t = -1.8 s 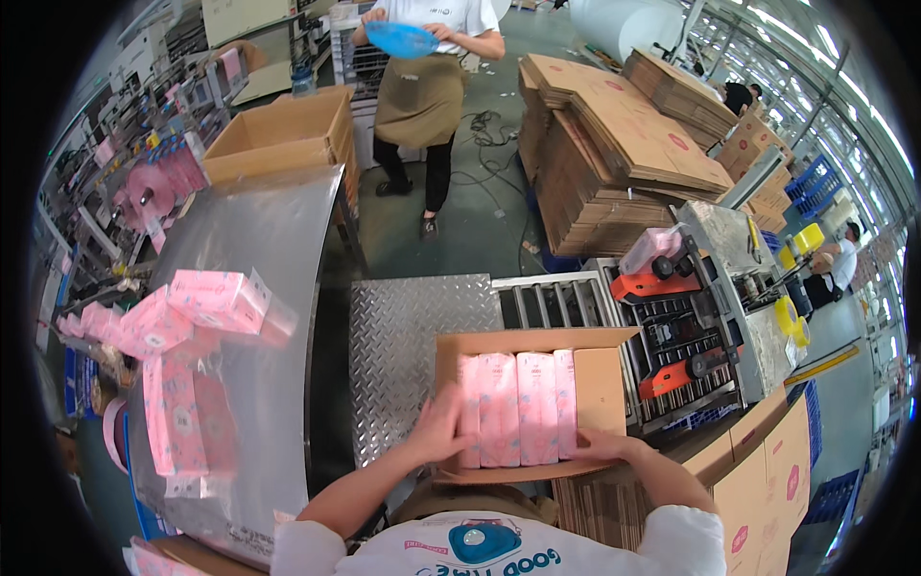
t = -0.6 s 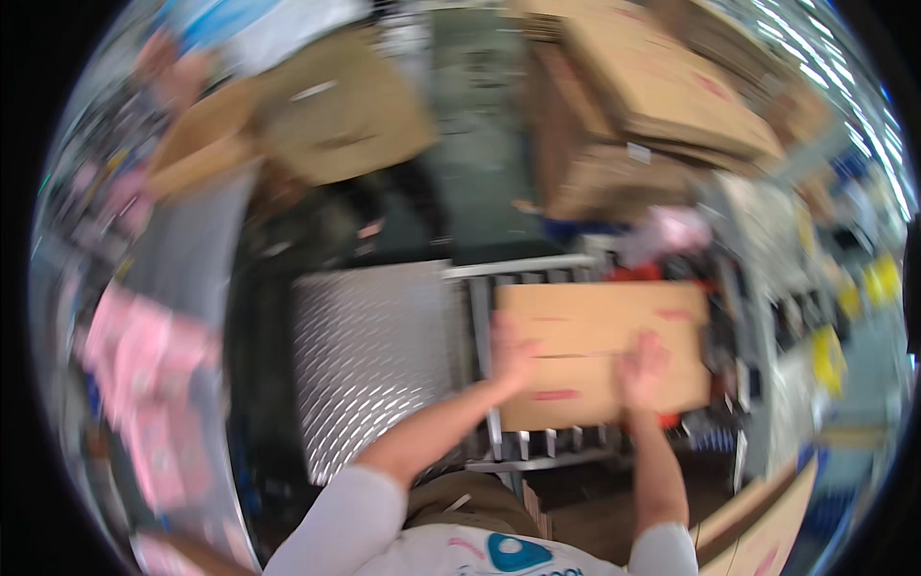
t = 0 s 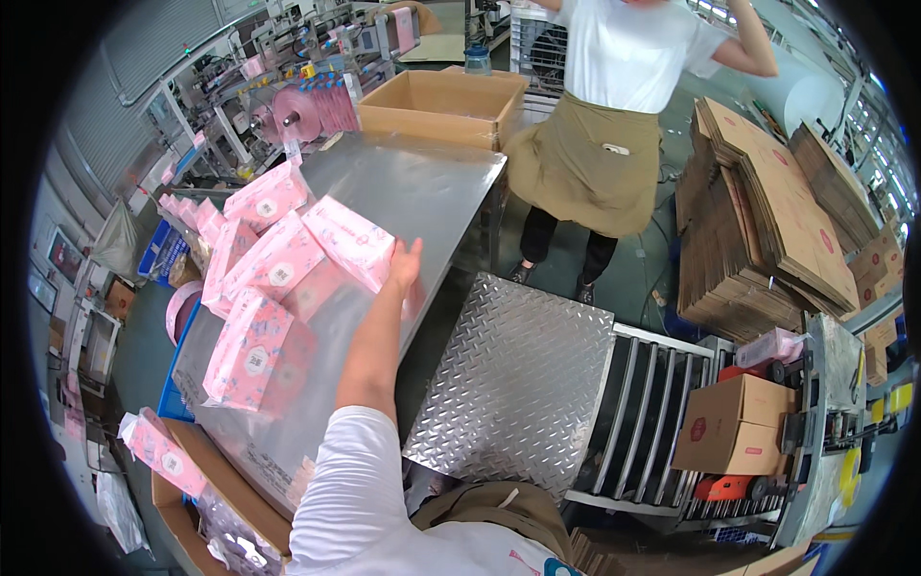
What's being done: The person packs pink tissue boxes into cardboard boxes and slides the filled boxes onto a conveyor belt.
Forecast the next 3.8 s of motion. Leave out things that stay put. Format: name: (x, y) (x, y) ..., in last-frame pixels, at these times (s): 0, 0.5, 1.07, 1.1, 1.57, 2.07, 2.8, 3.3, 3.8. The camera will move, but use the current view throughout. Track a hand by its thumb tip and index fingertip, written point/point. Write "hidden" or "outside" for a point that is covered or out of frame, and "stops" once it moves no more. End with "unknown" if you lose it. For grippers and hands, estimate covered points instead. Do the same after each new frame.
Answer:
cardboard box: hidden hidden outside hidden hidden (600, 546) (525, 425) (538, 442) (503, 453)
pink tissue pack: (350, 242) (309, 233) stops
left hand: (425, 242)/(399, 240) (351, 321)/(336, 298) (349, 370)/(347, 348) (345, 369)/(342, 346) (372, 353)/(373, 331) (486, 389)/(465, 361) (509, 454)/(494, 439) (510, 485)/(520, 473) (473, 452)/(474, 401)

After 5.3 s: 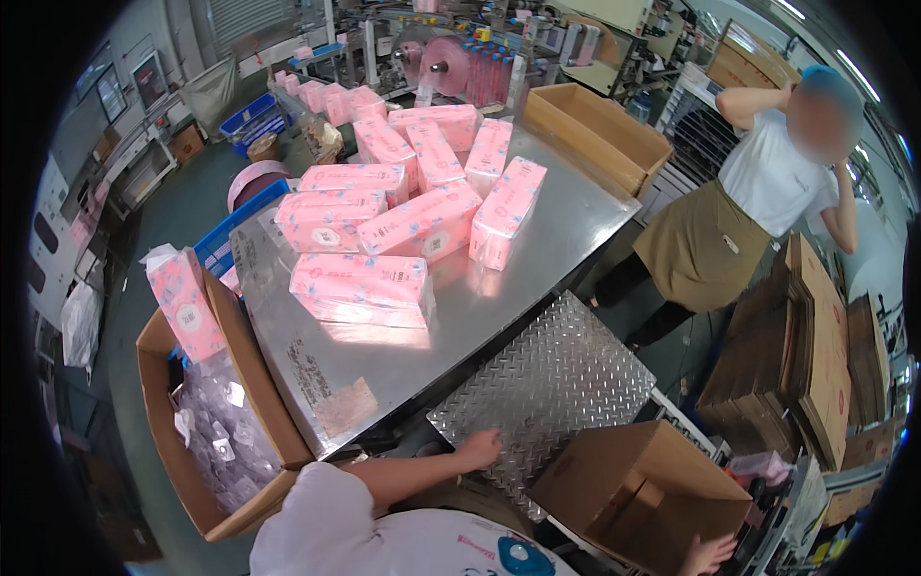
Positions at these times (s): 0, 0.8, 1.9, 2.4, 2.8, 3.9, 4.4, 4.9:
cardboard box: (640, 497) (537, 449) stops
pink tissue pack: (508, 212) (508, 212) (508, 212) (508, 212) (469, 198) hidden hidden hidden
pink tissue pack: (361, 291) (361, 291) (259, 246) (292, 196) (305, 192) hidden hidden hidden
pink tissue pack: (420, 223) (420, 223) (462, 207) (413, 258) (443, 285) hidden hidden hidden
row of pink tissue packs: hidden hidden hidden hidden hidden (397, 267) (574, 430) (555, 456)
left hand: (502, 441)/(502, 433) (398, 426)/(411, 435) (259, 313)/(234, 272) (296, 220)/(283, 196) (314, 222)/(301, 190) (314, 236)/(328, 247) (456, 394)/(479, 381) (494, 451)/(527, 424)
right hand: (697, 541)/(735, 538) (633, 494)/(635, 490) (462, 223)/(481, 184) (393, 243)/(418, 202) (519, 248)/(560, 225) (497, 261)/(492, 275) (629, 544)/(645, 515) (547, 490)/(591, 473)

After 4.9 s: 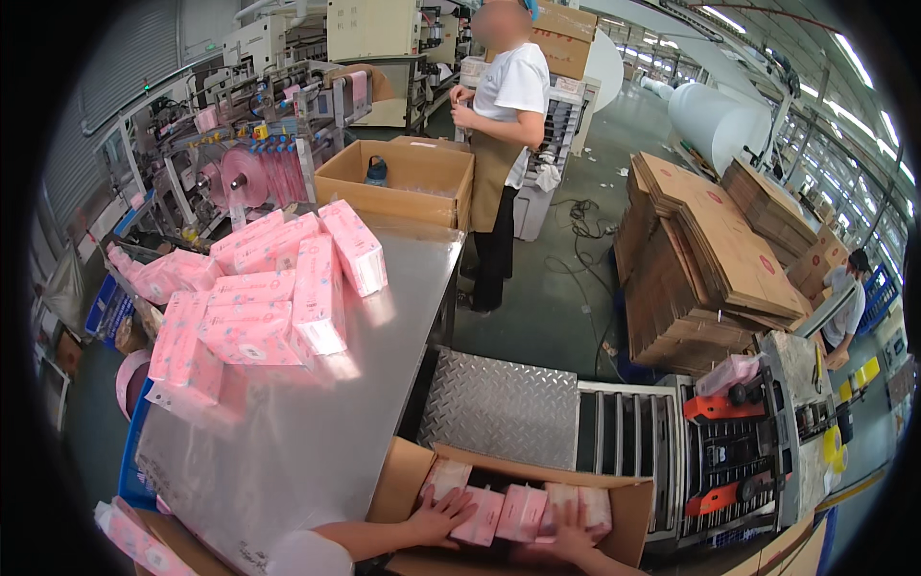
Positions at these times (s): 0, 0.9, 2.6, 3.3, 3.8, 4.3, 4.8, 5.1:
row of pink tissue packs: (518, 511) (502, 512) (493, 522) stops
row of pink tissue packs: hidden hidden (274, 397) (249, 409) (249, 409) (249, 409) (247, 428) (246, 431)
small clear plastic hook packet: hidden hidden hidden outside (508, 494) (526, 560) stops
left hand: (461, 542)/(471, 504) (338, 327)/(331, 305) outside outside (491, 500)/(500, 499) (295, 531)/(298, 522) unknown
right hand: (534, 541)/(562, 502) (497, 496)/(502, 472) (284, 383)/(296, 334) (393, 443)/(391, 425) (532, 493)/(522, 491) (499, 508)/(500, 488) (295, 428)/(292, 372) (284, 418)/(293, 359)

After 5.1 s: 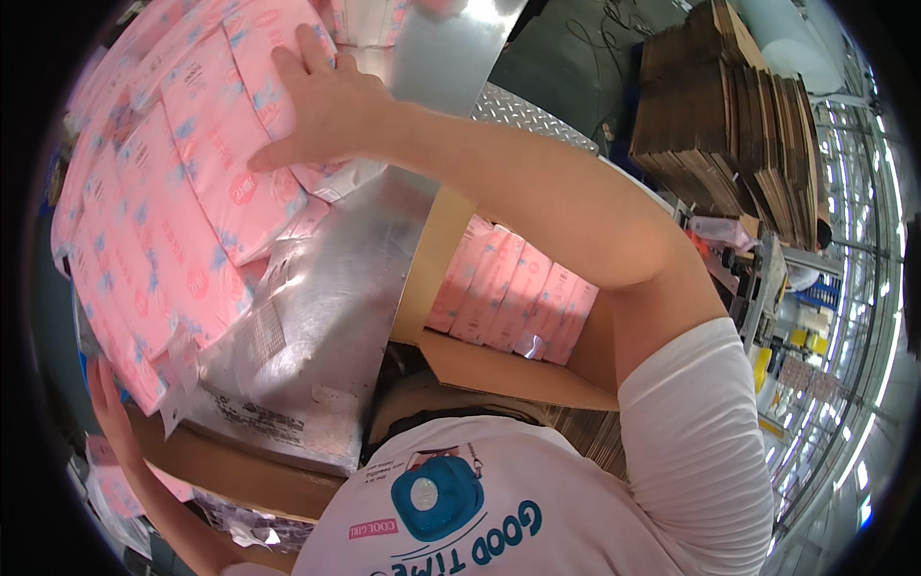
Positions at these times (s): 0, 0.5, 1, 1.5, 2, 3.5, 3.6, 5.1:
row of pink tissue packs: (194, 202) (246, 201) (410, 215) (562, 310) (531, 314) (515, 296) stops
pink tissue pack: hidden hidden hidden hidden hidden (57, 212) hidden (84, 341)
pink tissue pack: hidden hidden hidden hidden hidden (203, 37) (211, 31) (157, 84)
left hand: (105, 365)/(104, 353) (114, 300)/(140, 286) (203, 361)/(206, 309) (484, 313)/(480, 267) (518, 288)/(529, 250) unknown
right hand: (270, 166)/(293, 58) (325, 74)/(336, 82) (673, 276)/(651, 241) (617, 366)/(635, 350) (569, 295)/(588, 261) (199, 45)/(210, 1) (204, 41)/outside (192, 92)/(172, 49)

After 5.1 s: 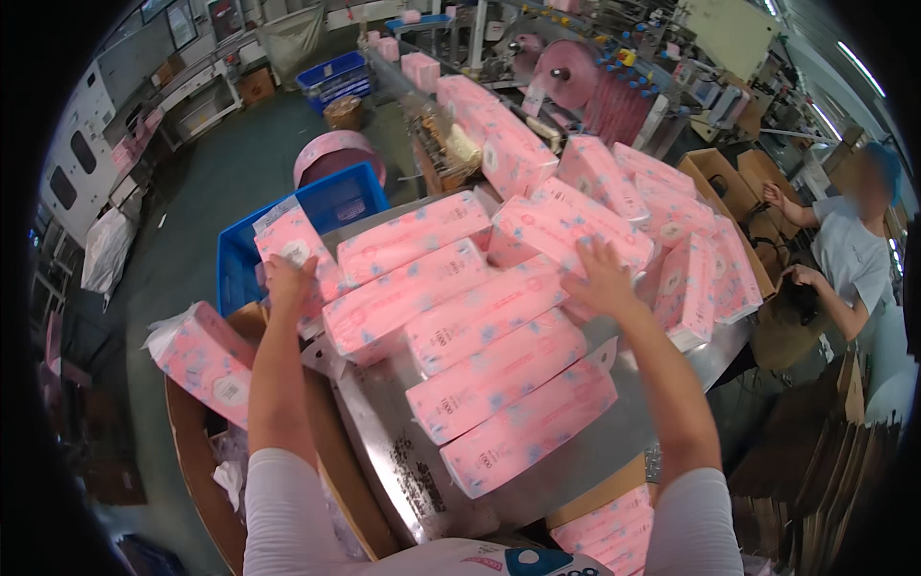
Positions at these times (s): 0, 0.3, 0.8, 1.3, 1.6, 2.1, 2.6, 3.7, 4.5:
cardboard box: (604, 518) (604, 518) (604, 518) (604, 518) (604, 518) (604, 518) (604, 518) (618, 543) (610, 561)
pink tissue pack: (295, 252) (301, 247) (360, 152) (363, 348) (367, 337) (364, 402) (429, 277) hidden hidden
pink tissue pack: (554, 245) (587, 260) (635, 322) (660, 300) (660, 300) (648, 293) (631, 371) hidden hidden
left hand: (308, 260)/(269, 254) (272, 257)/(270, 264) (310, 128)/(312, 123) (385, 237)/(391, 215) (384, 237)/(382, 186) (419, 380)/(407, 370) (476, 171)/(452, 170) (613, 492)/(623, 455) (645, 524)/(643, 493)
right hand: (574, 284)/(586, 244) (603, 312)/(627, 264) (662, 364)/(693, 320) (482, 411)/(516, 339) (529, 426)/(554, 398) (645, 305)/(673, 262) (627, 355)/(651, 328) outside outside

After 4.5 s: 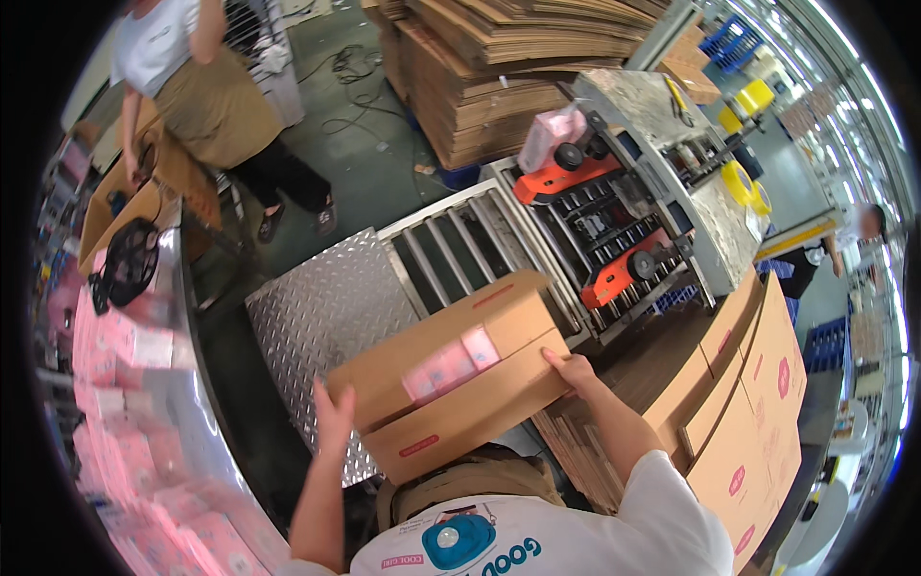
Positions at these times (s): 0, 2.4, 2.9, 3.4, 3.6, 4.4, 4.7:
cardboard box: (755, 432) (312, 512) (226, 503) (217, 546) (223, 557) (239, 543) (273, 519)
left hand: (349, 390)/(320, 378) (189, 478)/(153, 439) (298, 396)/(273, 379) (320, 459)/(299, 451) (337, 485)/(318, 477) (370, 424)/(350, 401) (350, 443)/(305, 409)

